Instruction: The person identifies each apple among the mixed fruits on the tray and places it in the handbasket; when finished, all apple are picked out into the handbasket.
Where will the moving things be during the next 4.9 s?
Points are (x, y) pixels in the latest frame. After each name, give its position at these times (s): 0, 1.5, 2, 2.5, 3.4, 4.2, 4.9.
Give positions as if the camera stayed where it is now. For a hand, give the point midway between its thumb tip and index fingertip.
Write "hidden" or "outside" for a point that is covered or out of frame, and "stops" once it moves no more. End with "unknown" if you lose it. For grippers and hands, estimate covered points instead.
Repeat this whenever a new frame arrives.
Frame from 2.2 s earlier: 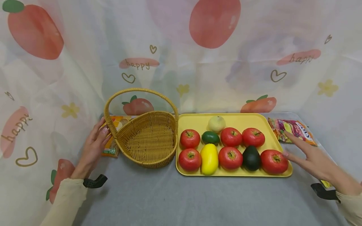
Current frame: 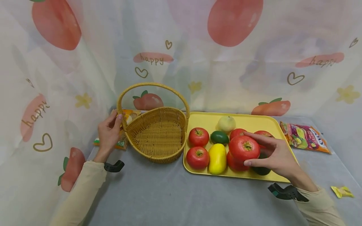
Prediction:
red apple: (244, 149) (157, 130) (151, 123) (153, 122) (153, 124) stops
right hand: (251, 145) (162, 128) (156, 121) stops

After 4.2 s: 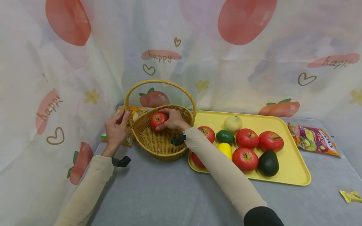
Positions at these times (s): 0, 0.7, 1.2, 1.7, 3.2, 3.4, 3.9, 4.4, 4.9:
red apple: (271, 142) (271, 142) (271, 142) (271, 142) (271, 142) (272, 142) (272, 140) (272, 133) (256, 130)
right hand: (164, 119) (165, 119) (193, 133) (238, 135) (275, 136) (274, 136) (276, 134) (278, 127) (261, 124)

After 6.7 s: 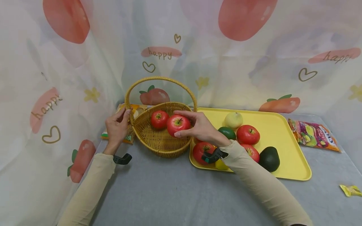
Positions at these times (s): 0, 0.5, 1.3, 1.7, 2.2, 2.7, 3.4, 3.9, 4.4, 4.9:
red apple: (178, 126) (172, 121) (173, 116) (173, 116) (173, 117) (173, 116) (176, 121) stops
right hand: (180, 123) (174, 119) (176, 113) (177, 113) (177, 113) (176, 113) (174, 115) (198, 123) (244, 111) (252, 121)

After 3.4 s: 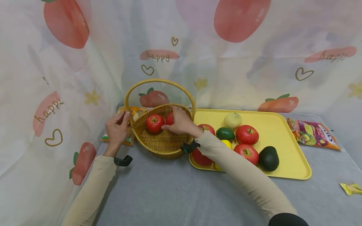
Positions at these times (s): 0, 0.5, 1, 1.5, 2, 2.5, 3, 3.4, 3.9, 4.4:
red apple: (247, 135) (247, 135) (247, 135) (247, 135) (247, 135) (247, 134) (249, 129) (243, 127) (222, 127) (202, 131)
right hand: (173, 116) (195, 124) (241, 110) (250, 121) (251, 131) (250, 131) (253, 126) (246, 123) (226, 122) (206, 127)

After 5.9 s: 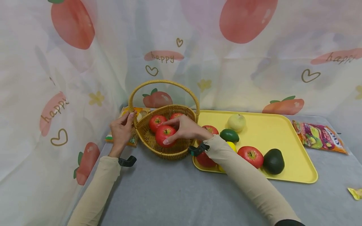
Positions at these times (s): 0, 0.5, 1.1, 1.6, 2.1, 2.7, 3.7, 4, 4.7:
red apple: (166, 136) (160, 139) stops
right hand: (170, 133) (164, 136) (162, 139) (164, 140) (167, 139) (170, 136) (237, 143) (246, 149) (249, 155)

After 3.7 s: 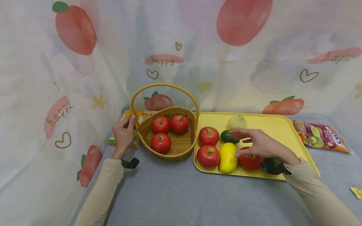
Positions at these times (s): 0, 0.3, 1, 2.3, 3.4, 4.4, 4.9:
red apple: (251, 161) (251, 161) (250, 158) (234, 138) (192, 141) (179, 140) (178, 141)
right hand: (236, 144) (246, 150) (249, 155) (238, 135) (195, 138) (182, 137) (181, 140)

